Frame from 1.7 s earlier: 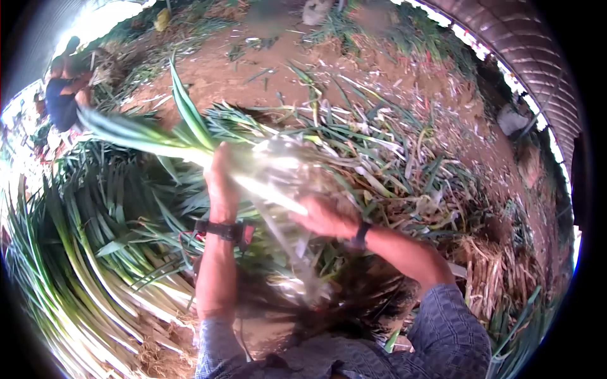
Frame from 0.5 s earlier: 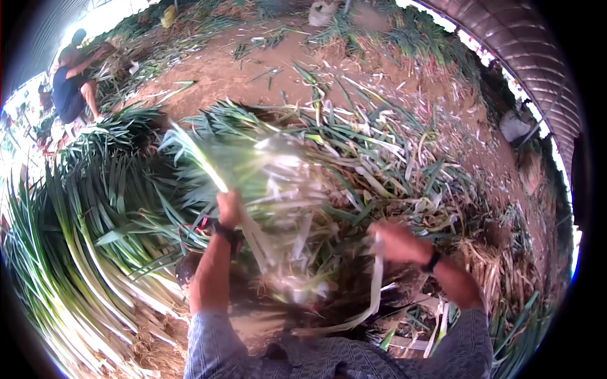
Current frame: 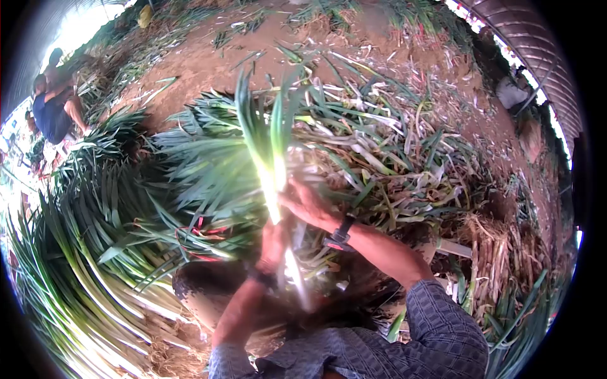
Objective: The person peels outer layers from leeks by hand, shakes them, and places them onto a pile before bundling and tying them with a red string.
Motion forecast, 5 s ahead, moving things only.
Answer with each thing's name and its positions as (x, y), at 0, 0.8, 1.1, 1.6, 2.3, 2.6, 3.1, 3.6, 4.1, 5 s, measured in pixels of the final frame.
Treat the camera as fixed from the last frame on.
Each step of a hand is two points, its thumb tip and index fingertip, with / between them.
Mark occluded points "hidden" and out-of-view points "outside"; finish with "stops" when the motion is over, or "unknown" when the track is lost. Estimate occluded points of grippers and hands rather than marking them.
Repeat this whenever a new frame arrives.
long leek with green leaves: (272, 204) (270, 207) (269, 207) (259, 199) (195, 210) (241, 186) (209, 196) (221, 239) (230, 234) (248, 222)
leek with green leaves: (282, 182) (292, 198) (292, 200) (287, 192) (437, 158) (288, 147) (214, 191) (225, 236) (233, 230) (250, 217)
left hand: (282, 217)/(290, 223) (269, 217)/(278, 225) (269, 212)/(284, 224) (257, 190)/(263, 184) (190, 188)/(191, 196) (238, 176)/(246, 169) (199, 177)/(215, 176) (217, 221)/(218, 225) (239, 210)/(239, 215) (244, 203)/(245, 207)
right hand: (279, 195)/(281, 186) (283, 196)/(284, 193) (282, 196)/(279, 193) (275, 203)/(274, 190) (430, 136)/(432, 132) (278, 147)/(284, 132) (273, 257)/(274, 251) (366, 200)/(366, 194) (287, 227)/(283, 225) (431, 153)/(427, 144)

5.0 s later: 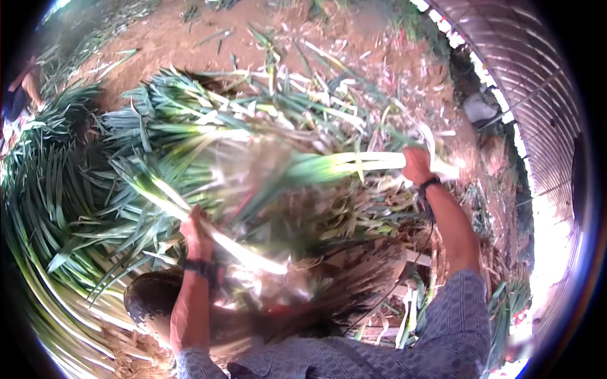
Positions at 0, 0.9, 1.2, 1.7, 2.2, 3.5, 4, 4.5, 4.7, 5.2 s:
long leek with green leaves: (200, 226) (188, 236) (199, 222) (188, 231) (197, 222) (193, 246) (162, 263) (170, 342) hidden hidden
pair of leeks: (365, 162) (227, 208) (211, 218) (198, 224) (208, 216) hidden hidden hidden hidden hidden
left hand: (196, 205)/(197, 209) (207, 232)/(213, 226) (207, 211)/(219, 211) (190, 198)/(192, 198) (196, 202)/(196, 203) (188, 205)/(184, 207) (175, 240)/(167, 224) (208, 376)/(197, 340) outside/(86, 368) unknown
right hand: (405, 165)/(402, 155) (253, 239)/(254, 232) (249, 254)/(239, 244) (317, 286)/(327, 283) (295, 264)/(295, 248) (290, 296)/(287, 280) (266, 260)/(254, 222) (174, 314)/(160, 265) unknown

